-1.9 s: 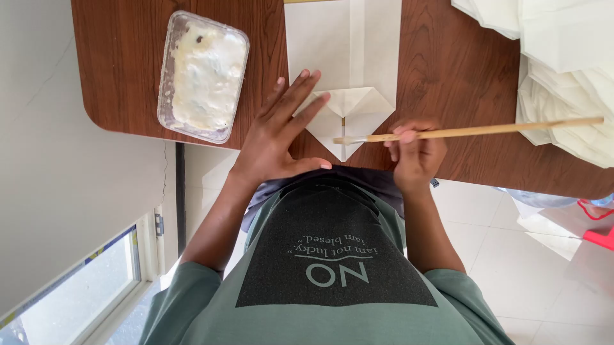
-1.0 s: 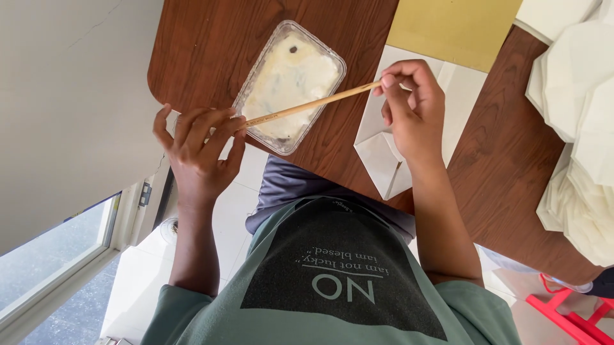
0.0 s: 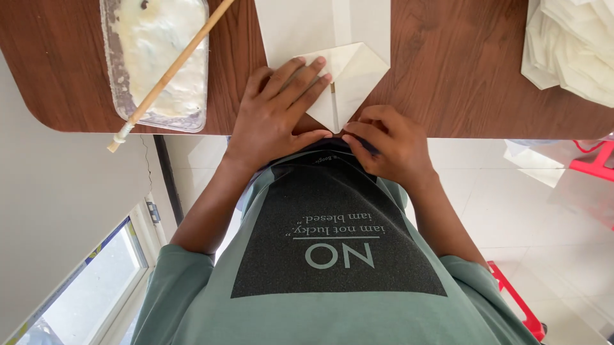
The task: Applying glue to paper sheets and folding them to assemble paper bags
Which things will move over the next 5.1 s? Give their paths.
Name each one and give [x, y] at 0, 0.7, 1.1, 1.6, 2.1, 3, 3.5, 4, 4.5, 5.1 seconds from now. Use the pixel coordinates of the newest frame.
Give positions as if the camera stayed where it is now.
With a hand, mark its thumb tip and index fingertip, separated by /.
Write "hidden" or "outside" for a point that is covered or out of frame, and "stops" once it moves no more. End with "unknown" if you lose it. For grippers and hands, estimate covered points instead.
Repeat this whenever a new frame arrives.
white paper bag: [326, 34] [328, 33] [323, 24] [326, 30] [325, 32] [323, 21] [322, 23] [326, 29] stops
left hand: [336, 130]/[328, 75] [339, 130]/[327, 79] [317, 106]/[308, 111] [316, 108]/[300, 114] [311, 100]/[299, 107] [307, 100]/[326, 84] [310, 100]/[327, 83] [310, 100]/[326, 72] [308, 106]/[305, 46] [336, 135]/[323, 88]
right hand: [346, 131]/[350, 126] [345, 124]/[348, 124] [351, 96]/[348, 86] [353, 94]/[356, 93] [349, 95]/[347, 91] [349, 96]/[332, 85] [335, 125]/[331, 95] [333, 125]/[333, 84] [329, 79]/[336, 54] [340, 113]/[340, 94]

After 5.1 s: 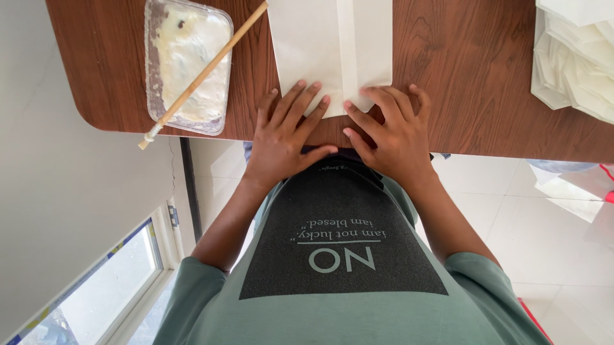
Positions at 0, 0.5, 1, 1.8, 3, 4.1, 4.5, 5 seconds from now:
white paper bag: [332, 46] [343, 80] [384, 89] [357, 89] [400, 48] outside stops
yellow cardboard template: hidden outside outside outside outside [472, 22] [404, 74] [359, 108]
left hand: [342, 145]/[330, 100] [334, 151]/[342, 148] [299, 190]/[257, 167] outside [345, 125]/[341, 145] [407, 86]/[410, 68] [362, 139]/[366, 116] [331, 154]/[337, 134]
right hand: [346, 124]/[346, 107] [377, 165]/[372, 171] [404, 179]/[392, 180] [413, 150]/[411, 146] [427, 136]/[418, 157] [540, 96]/[527, 93] [423, 123]/[439, 89] [422, 125]/[426, 89]

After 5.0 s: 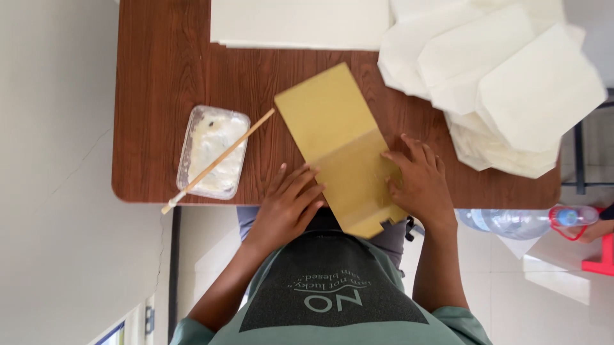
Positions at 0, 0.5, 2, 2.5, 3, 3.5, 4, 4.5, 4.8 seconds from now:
yellow cardboard template: [341, 150] [344, 83] [344, 83] [344, 83] [355, 138] [346, 116] [228, 63] [273, 76] [267, 86]
white paper sheet: [299, 19] [299, 19] outside [409, 125] [430, 194] [427, 169] [352, 193] [324, 161] [333, 156]
left hand: [323, 202]/[326, 186] [261, 68]/[260, 58] outside [299, 196]/[296, 193] [355, 194]/[352, 192] [310, 97]/[304, 111] [246, 65]/[233, 111] [237, 130]/[230, 116] [235, 143]/[219, 124]
right hand: [389, 182]/[385, 156] [338, 56]/[337, 39] outside [442, 191]/[438, 198] [496, 221]/[514, 220] [484, 241]/[487, 227] [399, 228]/[385, 217] [364, 223]/[371, 196] [362, 180]/[370, 161]

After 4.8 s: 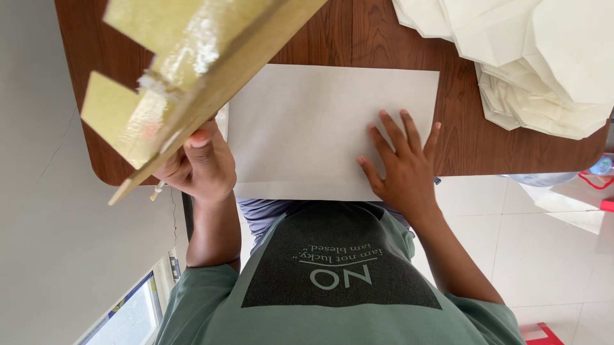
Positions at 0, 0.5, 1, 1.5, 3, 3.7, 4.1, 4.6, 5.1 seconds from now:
yellow cardboard template: [211, 62] [375, 84] [377, 74] [313, 69] [322, 70] [320, 64] [324, 66] [327, 70] [327, 70]
white paper sheet: [321, 132] [256, 98] [296, 113] [337, 173] stops
left hand: [193, 132]/[166, 114] [310, 176]/[340, 159] [288, 135]/[280, 109] [284, 137]/[268, 100] [259, 136]/[269, 100] [273, 121]/[272, 91] stops
right hand: [359, 154]/[370, 130] [382, 131]/[385, 86] [419, 118]/[430, 79] [352, 112]/[365, 82] [363, 161]/[376, 141] [349, 143]/[363, 119] [347, 148]/[366, 135] [354, 151]/[351, 126] [355, 151]/[352, 127]

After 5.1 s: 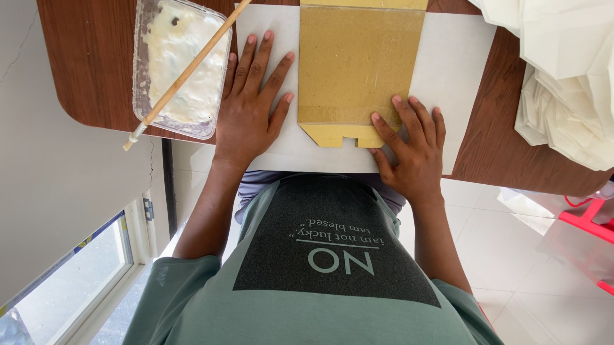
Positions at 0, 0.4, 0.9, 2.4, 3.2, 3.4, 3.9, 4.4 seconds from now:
left hand: [290, 91]/[292, 51] [289, 91]/[292, 52] [289, 91]/[292, 52] [290, 90]/[291, 52] [290, 91]/[291, 52] [290, 91]/[291, 53] [287, 91]/[293, 55] [257, 159]/[258, 170]

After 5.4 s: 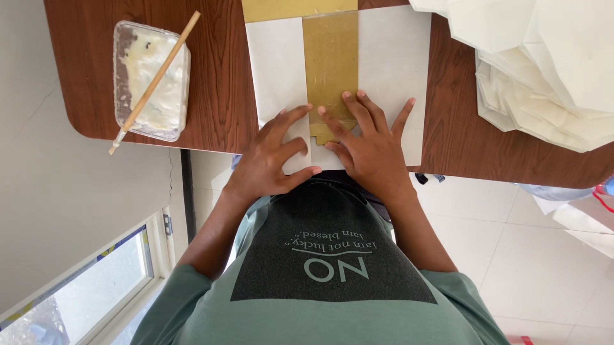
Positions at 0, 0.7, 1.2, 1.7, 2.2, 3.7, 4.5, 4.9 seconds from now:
white paper sheet: [369, 77] [366, 80] [366, 80] [294, 103] [296, 101] [371, 91] [374, 93] [376, 96]
left hand: [317, 162]/[305, 152] [290, 129]/[287, 83] [298, 141]/[294, 78] [270, 88]/[288, 75] [274, 90]/[283, 71] [296, 107]/[293, 61] [298, 147]/[292, 59] [298, 145]/[292, 62]
right hand: [325, 141]/[321, 112] [324, 142]/[317, 120] [323, 140]/[328, 112] [323, 138]/[325, 121] [269, 177]/[254, 139] [383, 97]/[422, 64] [384, 133]/[398, 121] [398, 75]/[404, 89]

